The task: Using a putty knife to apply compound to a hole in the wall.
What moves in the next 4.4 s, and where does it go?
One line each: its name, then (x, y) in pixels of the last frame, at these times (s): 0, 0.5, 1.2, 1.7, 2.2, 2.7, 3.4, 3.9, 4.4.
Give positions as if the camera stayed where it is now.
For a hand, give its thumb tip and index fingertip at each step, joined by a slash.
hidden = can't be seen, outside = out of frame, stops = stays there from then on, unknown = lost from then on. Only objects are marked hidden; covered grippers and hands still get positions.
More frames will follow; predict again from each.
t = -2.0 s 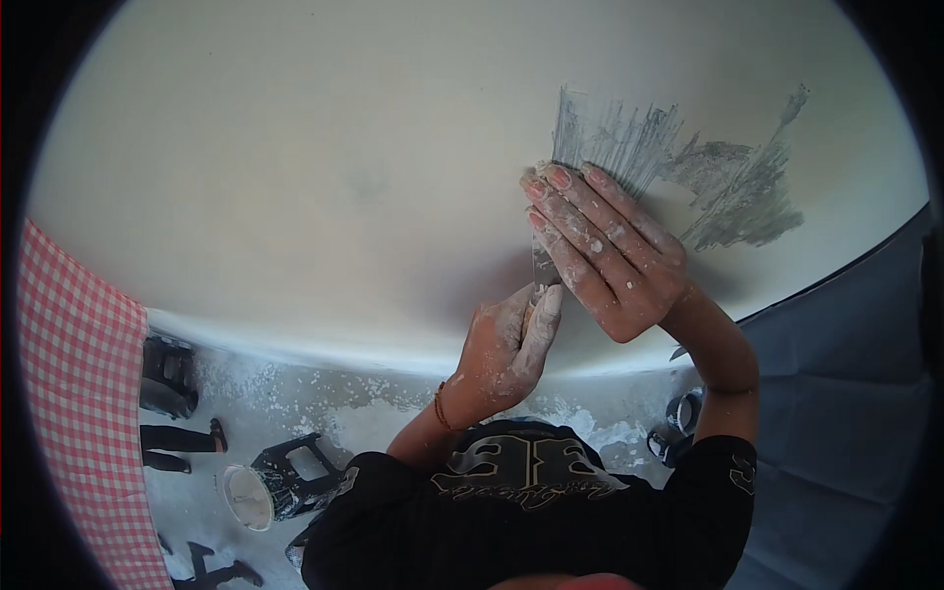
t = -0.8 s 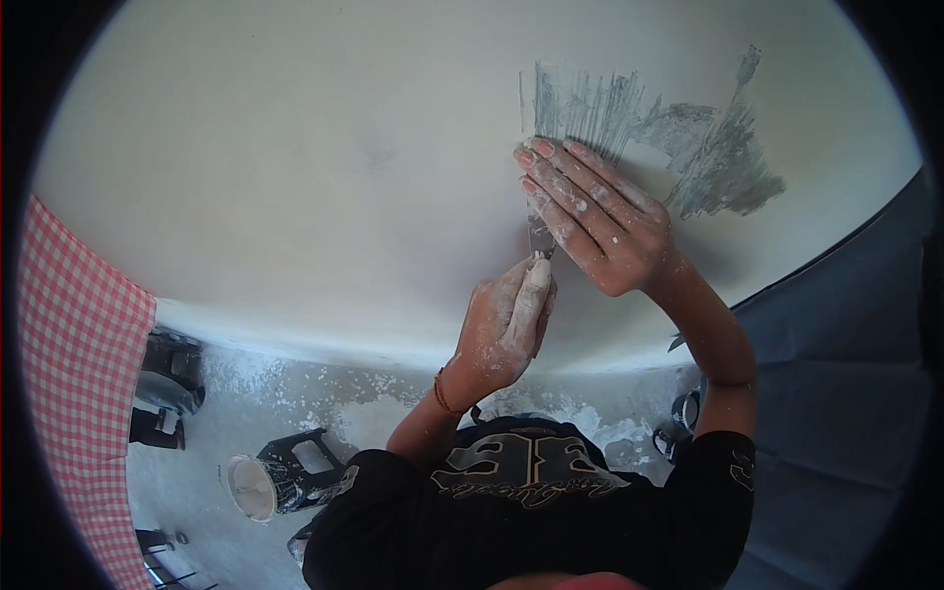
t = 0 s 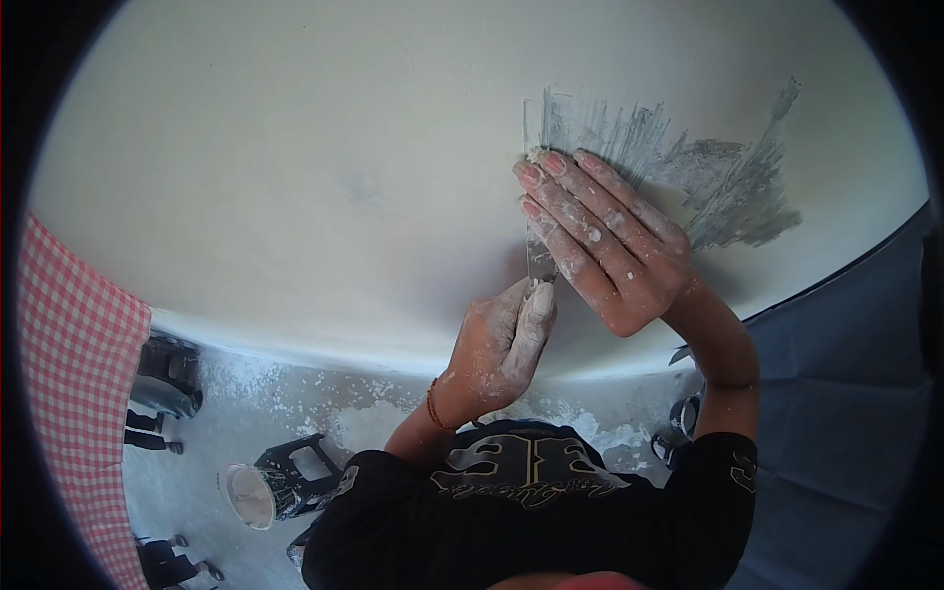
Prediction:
putty knife with wooden handle: (540, 264) (541, 214) (537, 271) (540, 254) (552, 246) (547, 267) (545, 258) (543, 231) (535, 276)
left hand: (545, 291)/(542, 321) (543, 242)/(540, 291) (538, 297)/(537, 332) (541, 278)/(540, 313) (551, 270)/(546, 315) (548, 293)/(547, 322) (550, 284)/(548, 308) (542, 261)/(542, 298) (539, 304)/(538, 330)
right hand: (555, 237)/(538, 205) (557, 184)/(535, 149) (552, 249)/(533, 216) (552, 225)/(539, 189) (573, 218)/(552, 181) (563, 247)/(545, 215) (557, 237)/(546, 207) (562, 208)/(540, 170) (553, 259)/(530, 223)

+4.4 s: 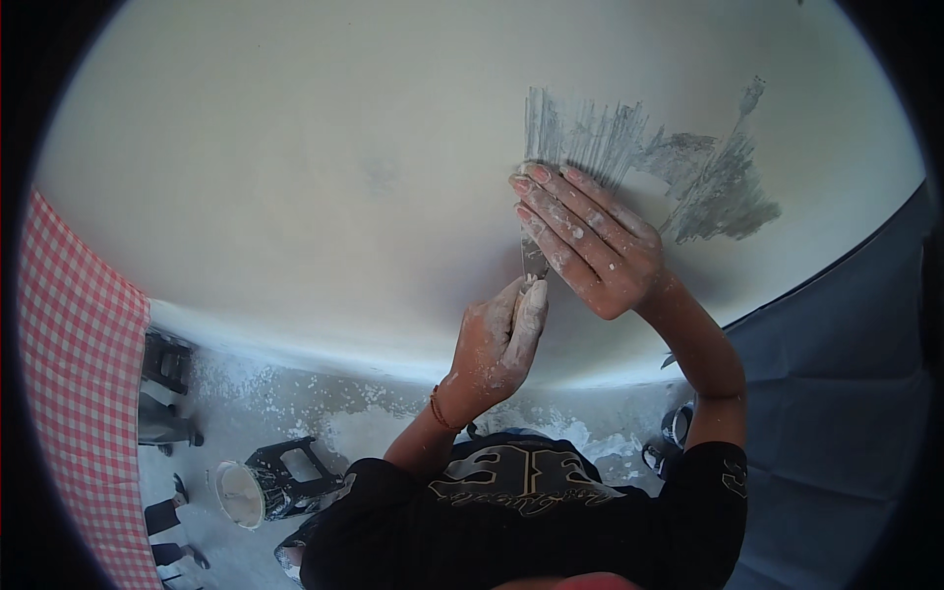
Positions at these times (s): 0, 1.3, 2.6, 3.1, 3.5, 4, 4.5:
putty knife with wooden handle: (534, 261) (541, 247) (545, 228) (539, 250) (532, 265) (535, 270) (535, 251)
left hand: (537, 288)/(535, 316) (533, 269)/(537, 321) (551, 249)/(549, 286) (542, 274)/(540, 312) (535, 289)/(532, 316) (541, 296)/(543, 315) (544, 280)/(550, 286)
right hand: (551, 243)/(530, 210) (589, 266)/(579, 222) (557, 203)/(537, 164) (555, 233)/(536, 199) (543, 245)/(528, 219) (548, 244)/(541, 221) (544, 222)/(542, 198)

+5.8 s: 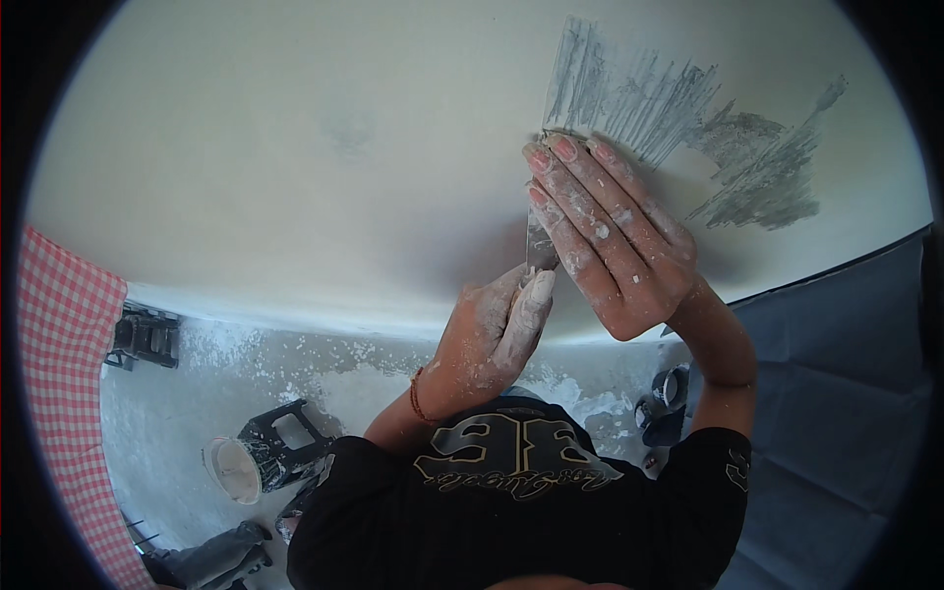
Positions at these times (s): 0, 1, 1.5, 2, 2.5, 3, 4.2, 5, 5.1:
putty knife with wooden handle: (541, 252) (559, 238) (533, 247) (536, 257) (538, 247) (540, 223) (533, 239) stops
left hand: (548, 279)/(536, 310) (560, 268)/(549, 308) (538, 274)/(534, 307) (542, 288)/(543, 302) (545, 280)/(551, 280) (544, 246)/(533, 298) (541, 296)/(506, 226) (529, 288)/(504, 211) (529, 281)/(503, 200)
right hand: (559, 226)/(547, 195) (582, 212)/(568, 168) (551, 226)/(533, 190) (547, 225)/(536, 195) (549, 216)/(537, 187) (564, 196)/(547, 163) (557, 212)/(533, 168) (543, 215)/(528, 177) (544, 210)/(528, 169)

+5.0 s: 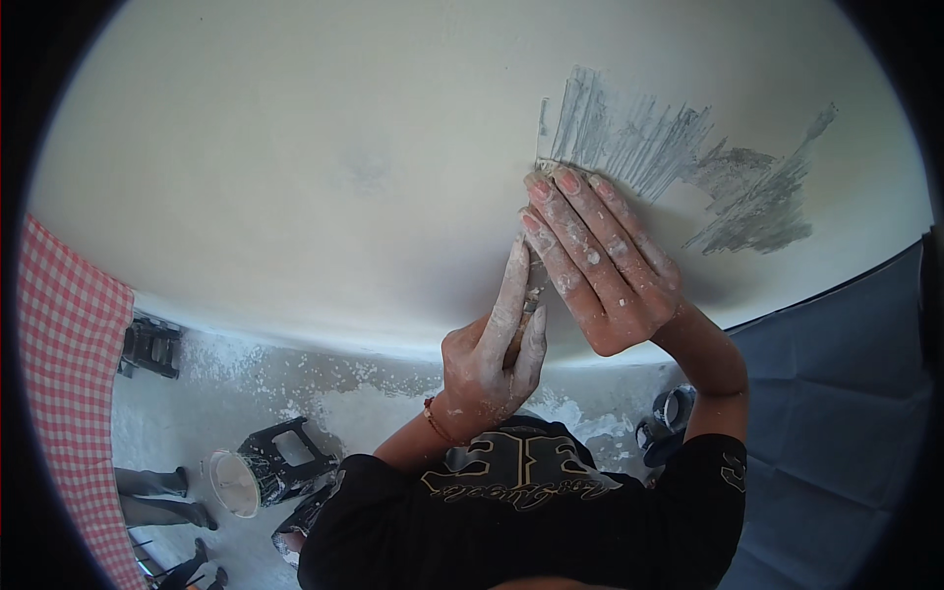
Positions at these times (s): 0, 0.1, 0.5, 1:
putty knife with wooden handle: (537, 277) (539, 273) (549, 252) (539, 294)
left hand: (536, 315)/(514, 243) (536, 308)/(513, 232) (536, 286)/(512, 197) (540, 329)/(510, 249)
right hand: (551, 247)/(537, 212) (552, 242)/(538, 205) (565, 207)/(542, 158) (571, 256)/(549, 215)

